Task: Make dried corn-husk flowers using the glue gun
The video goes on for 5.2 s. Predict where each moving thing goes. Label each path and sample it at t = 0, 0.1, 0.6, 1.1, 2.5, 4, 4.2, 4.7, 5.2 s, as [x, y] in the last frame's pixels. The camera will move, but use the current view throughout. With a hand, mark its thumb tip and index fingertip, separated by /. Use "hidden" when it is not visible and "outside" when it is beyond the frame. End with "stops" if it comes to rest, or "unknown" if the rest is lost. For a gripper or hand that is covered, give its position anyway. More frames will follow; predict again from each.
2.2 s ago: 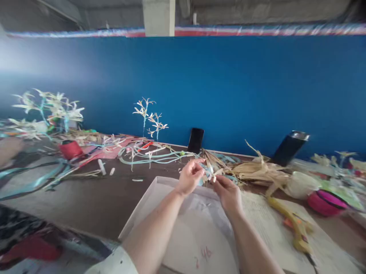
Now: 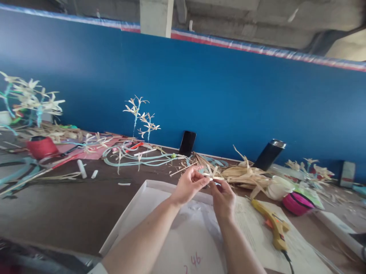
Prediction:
left hand: [209, 178]/[203, 167] [210, 180]/[204, 168] [205, 178]/[202, 168] [201, 175]/[199, 167] [205, 178]/[202, 168] [205, 183]/[205, 187] stops

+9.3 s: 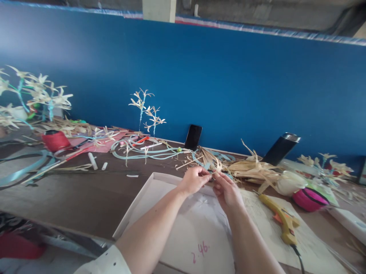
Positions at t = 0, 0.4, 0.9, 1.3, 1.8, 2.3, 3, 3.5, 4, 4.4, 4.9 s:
small corn-husk flower: [217, 168] [217, 169] [218, 169] [219, 170] [220, 170] [220, 168] [220, 169] [220, 169] [220, 169] [221, 169] [228, 168]
left hand: [213, 175]/[210, 177] [215, 178]/[210, 179] [211, 176]/[212, 176] [212, 177]/[214, 176] [214, 177]/[215, 176] [217, 179]/[213, 178] [216, 178]/[214, 180] [216, 178]/[213, 181] [217, 178]/[214, 181] [217, 178]/[214, 181] [219, 185]/[215, 178]
right hand: [216, 174]/[215, 171] [216, 174]/[215, 173] [216, 175]/[214, 174] [217, 175]/[215, 174] [217, 175]/[215, 174] [219, 174]/[217, 172] [218, 175]/[216, 174] [218, 175]/[216, 174] [219, 175]/[218, 174] [220, 175]/[219, 174] [227, 172]/[225, 172]

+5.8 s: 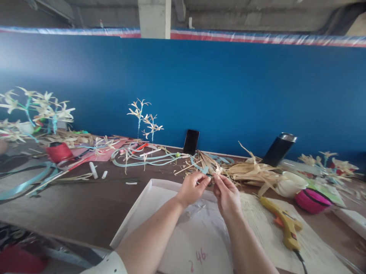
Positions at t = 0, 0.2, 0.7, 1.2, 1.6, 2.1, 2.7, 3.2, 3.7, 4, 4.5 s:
small corn-husk flower: [218, 171] [214, 171] [212, 172] [215, 170] [210, 172] [209, 172] [209, 172] [210, 173] [207, 171] [209, 172] [204, 169]
left hand: [210, 179]/[210, 184] [211, 181]/[211, 186] [209, 180]/[209, 186] [208, 180]/[208, 176] [210, 178]/[210, 177] [207, 177]/[209, 175] [206, 178]/[208, 176] [208, 179]/[209, 177] [206, 177]/[207, 177] [208, 180]/[208, 180] [206, 176]/[205, 176]
right hand: [216, 176]/[215, 176] [214, 177]/[212, 175] [214, 178]/[214, 172] [213, 177]/[214, 171] [209, 179]/[209, 175] [210, 180]/[211, 170] [212, 178]/[211, 176] [216, 176]/[214, 181] [216, 176]/[214, 177] [217, 176]/[217, 180] [220, 176]/[220, 180]

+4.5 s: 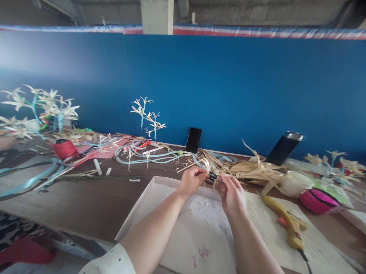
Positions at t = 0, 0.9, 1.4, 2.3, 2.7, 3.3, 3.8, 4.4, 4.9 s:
small corn-husk flower: [207, 167] [205, 165] [205, 165] [204, 165] [209, 167] [215, 171] [215, 171] [209, 165] [207, 163]
left hand: [210, 173]/[208, 174] [207, 171]/[207, 174] [206, 172]/[207, 175] [205, 171]/[206, 174] [210, 175]/[210, 176] [214, 182]/[214, 182] [215, 178]/[215, 180] [211, 172]/[210, 174] [208, 169]/[208, 172]
right hand: [223, 174]/[224, 178] [221, 174]/[221, 182] [216, 185]/[218, 184] [211, 182]/[212, 182] [217, 177]/[215, 175] [219, 175]/[221, 179] [222, 176]/[224, 179] [221, 177]/[222, 177] [204, 185]/[205, 194]

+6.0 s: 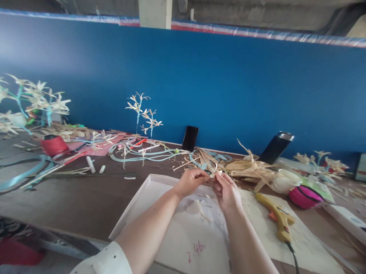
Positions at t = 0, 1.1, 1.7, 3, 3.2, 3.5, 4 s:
small corn-husk flower: [213, 171] [213, 172] [207, 166] [205, 167] [205, 167] [205, 168] [208, 169]
left hand: [210, 178]/[211, 180] [210, 176]/[209, 179] [205, 171]/[206, 173] [208, 173]/[207, 173] [208, 171]/[205, 171] [209, 172]/[206, 172] [209, 174]/[207, 172]
right hand: [217, 172]/[216, 177] [217, 172]/[217, 176] [224, 171]/[222, 170] [212, 173]/[209, 173] [212, 172]/[211, 171] [212, 172]/[211, 171] [212, 173]/[208, 172]

